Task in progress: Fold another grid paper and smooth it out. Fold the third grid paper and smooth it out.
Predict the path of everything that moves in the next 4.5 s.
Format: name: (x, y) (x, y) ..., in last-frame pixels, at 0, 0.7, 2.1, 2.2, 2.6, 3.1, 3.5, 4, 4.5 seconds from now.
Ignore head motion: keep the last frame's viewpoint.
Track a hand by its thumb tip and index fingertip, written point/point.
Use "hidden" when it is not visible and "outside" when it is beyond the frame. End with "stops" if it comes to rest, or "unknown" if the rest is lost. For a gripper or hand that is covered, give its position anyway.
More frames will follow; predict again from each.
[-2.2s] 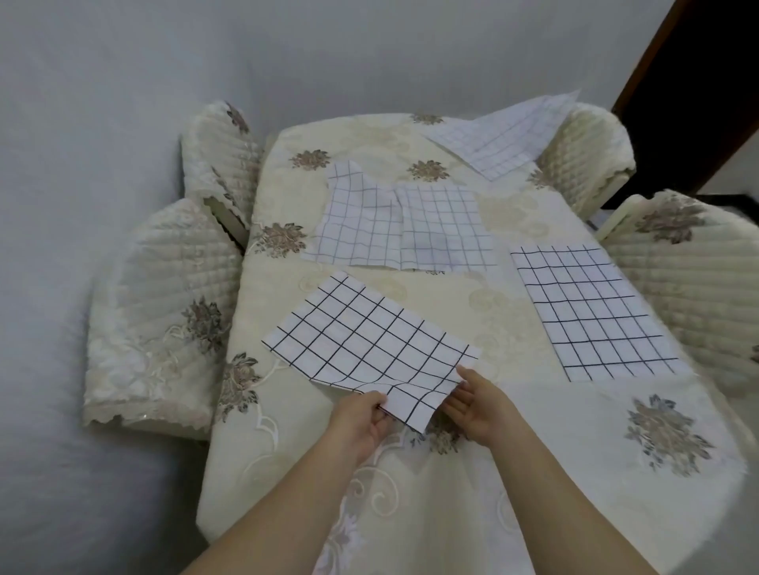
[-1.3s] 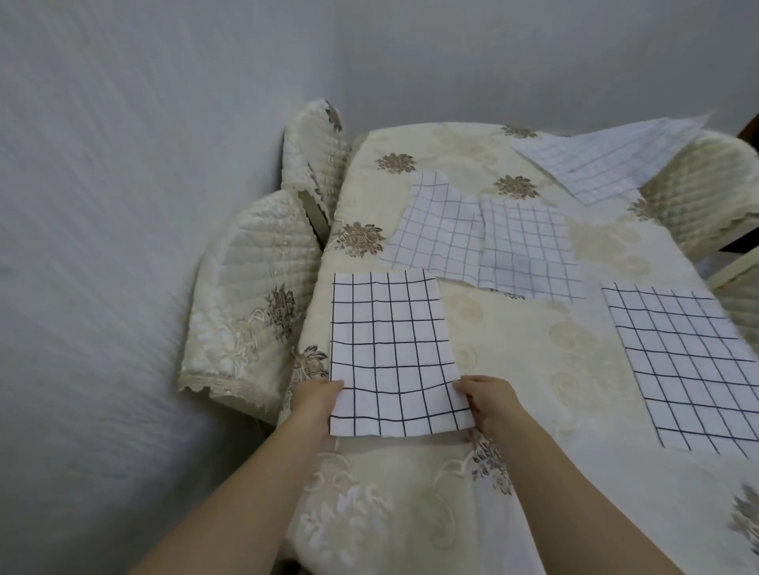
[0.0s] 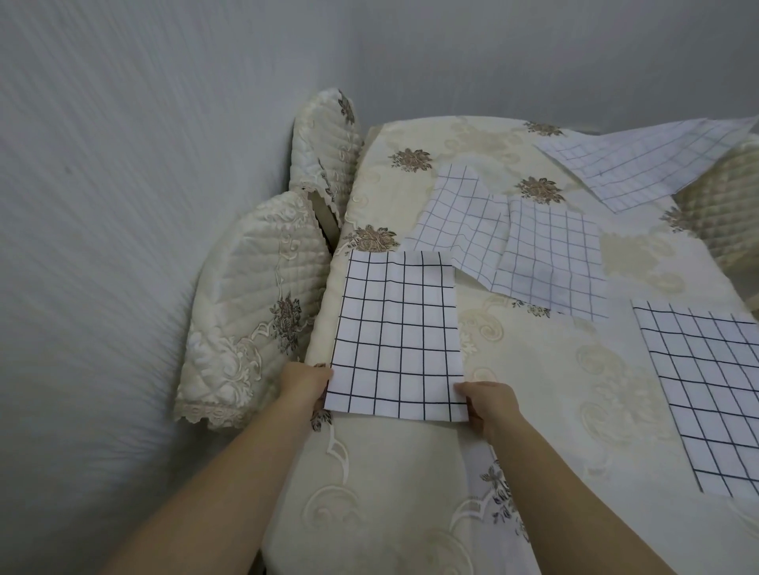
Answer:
white grid-patterned paper: (397, 328) (399, 330) (402, 350) (402, 350) (401, 348) (394, 339) stops
left hand: (333, 375)/(326, 379) (373, 373)/(367, 343) (391, 314)/(384, 284) (389, 314)/(382, 284) (390, 307)/(381, 276) (389, 304)/(381, 290) (399, 356)/(409, 361) (594, 477)/(605, 488) outside
right hand: (451, 392)/(455, 394) (411, 374)/(414, 347) (398, 285)/(413, 263) (409, 283)/(432, 261) (429, 282)/(442, 271) (447, 313)/(453, 301) (485, 378)/(479, 380) (713, 562)/(697, 556) outside

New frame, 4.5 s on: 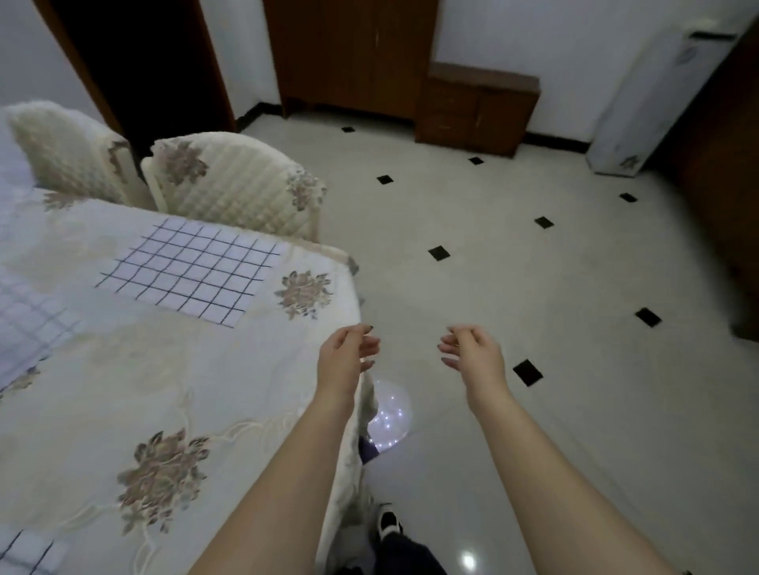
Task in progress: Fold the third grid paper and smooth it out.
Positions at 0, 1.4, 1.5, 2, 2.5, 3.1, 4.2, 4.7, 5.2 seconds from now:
left hand: (363, 331)/(373, 331) (452, 215)/(461, 219) (446, 206)/(455, 211) (397, 146)/(406, 149) (339, 124)/(348, 125) (266, 96)/(274, 95) (141, 96)/(149, 98) (91, 99)/(99, 100) outside/(11, 84)
right hand: (455, 331)/(447, 332) (517, 223)/(512, 223) (510, 213)/(504, 214) (446, 146)/(441, 146) (380, 116)/(376, 117) (296, 84)/(293, 85) (175, 80)/(172, 83) (126, 84)/(123, 86) (41, 72)/(40, 73)

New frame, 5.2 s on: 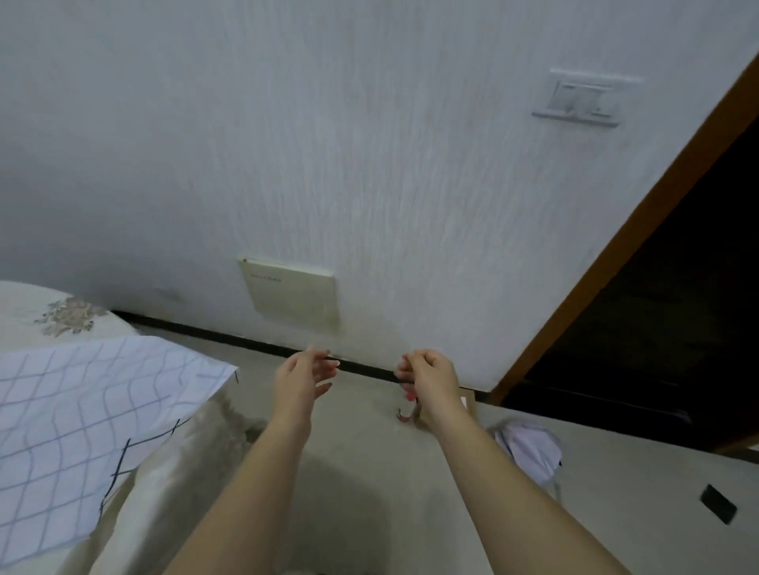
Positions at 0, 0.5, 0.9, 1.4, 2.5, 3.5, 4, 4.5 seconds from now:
white grid-patterned paper: (77, 433) (77, 433) (77, 433) (77, 433) (77, 433) (113, 425) (69, 420) outside
left hand: (312, 349)/(330, 356) (250, 278)/(266, 281) (186, 245)/(203, 244) (61, 281)/(78, 275) outside/(1, 458) outside outside outside
right hand: (410, 358)/(402, 361) (333, 279)/(326, 283) (257, 238)/(252, 242) (132, 251)/(128, 254) outside outside outside outside

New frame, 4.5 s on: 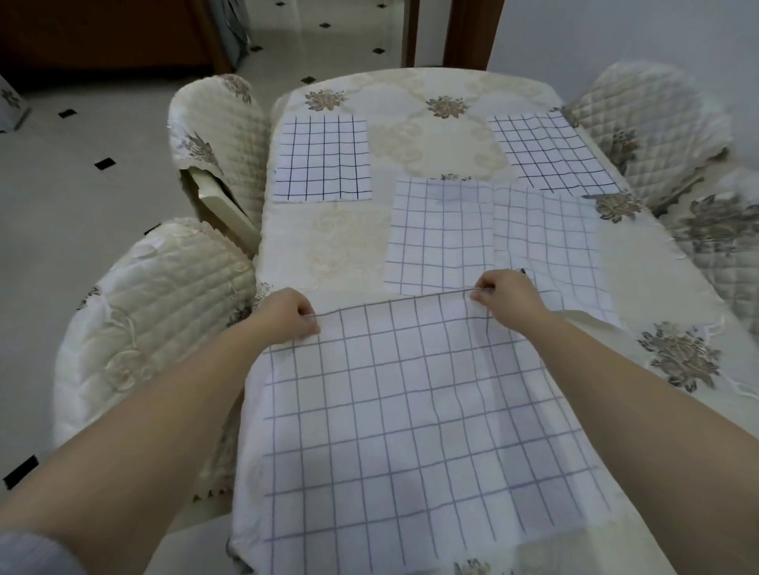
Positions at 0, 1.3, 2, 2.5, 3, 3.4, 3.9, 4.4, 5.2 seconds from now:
white grid-patterned paper: (415, 415) (412, 376) (418, 359) (421, 351) (413, 384) (402, 383) (432, 381) (494, 378) (368, 243)
left hand: (321, 326)/(313, 329) (313, 271)/(302, 277) (318, 236)/(313, 240) (391, 239)/(391, 244) (435, 268)/(438, 272) (402, 252)/(447, 286) (377, 249)/(357, 220) (402, 202)/(408, 201) (249, 103)/(254, 104)
right hand: (471, 289)/(477, 296) (480, 278)/(501, 275) (530, 259)/(532, 270) (487, 253)/(477, 257) (456, 275)/(440, 273) (431, 297)/(437, 299) (524, 273)/(518, 293) (652, 242)/(657, 251) (470, 101)/(470, 106)

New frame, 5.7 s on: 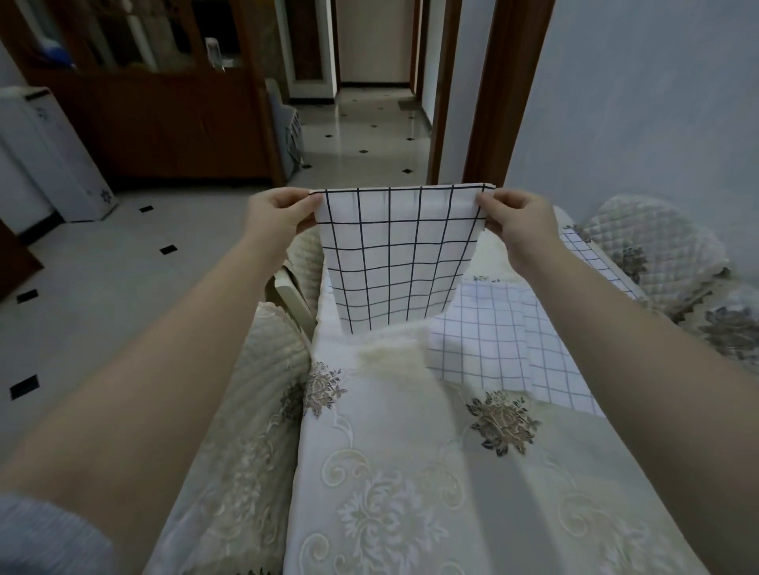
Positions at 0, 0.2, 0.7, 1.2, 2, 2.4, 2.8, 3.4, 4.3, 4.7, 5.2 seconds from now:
white grid-patterned paper: (398, 261) (395, 286) (394, 360) (388, 403) (388, 446) (390, 449) (390, 446) (389, 444) (388, 436) (392, 434) (385, 437)
left hand: (318, 202)/(322, 197) (322, 260)/(324, 257) (327, 374)/(328, 371) (324, 460)/(326, 460) (324, 532)/(330, 526) (329, 510)/(328, 479) (343, 526)/(332, 472) (364, 452)/(345, 406) (370, 419)/(356, 353) (371, 419)/(355, 354) (377, 479)/(352, 400)
right hand: (477, 197)/(475, 199) (471, 263)/(471, 264) (467, 373)/(469, 378) (461, 453)/(464, 457) (464, 530)/(464, 527) (477, 515)/(471, 488) (456, 533)/(458, 479) (417, 461)/(425, 418) (359, 394)/(364, 355) (413, 391)/(430, 352) (369, 450)/(376, 409)

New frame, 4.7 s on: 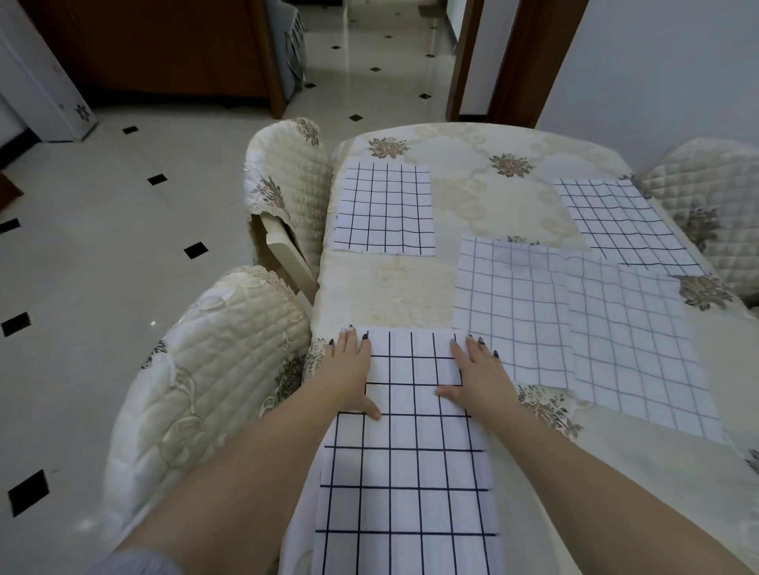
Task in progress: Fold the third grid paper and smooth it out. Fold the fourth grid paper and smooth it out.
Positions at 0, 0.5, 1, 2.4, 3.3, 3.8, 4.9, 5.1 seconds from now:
white grid-patterned paper: (407, 434) (400, 431) (401, 430) (394, 426) (399, 433) stops
left hand: (382, 413)/(364, 332) (388, 491)/(359, 392) (388, 534)/(359, 421) (305, 460)/(311, 460) (317, 418)/(332, 433) (492, 473)/(510, 483) outside outside
right hand: (433, 382)/(454, 333) (379, 456)/(389, 405) (401, 505)/(425, 423) (462, 469)/(477, 479) (485, 436)/(475, 435) (665, 547)/(639, 523) outside outside

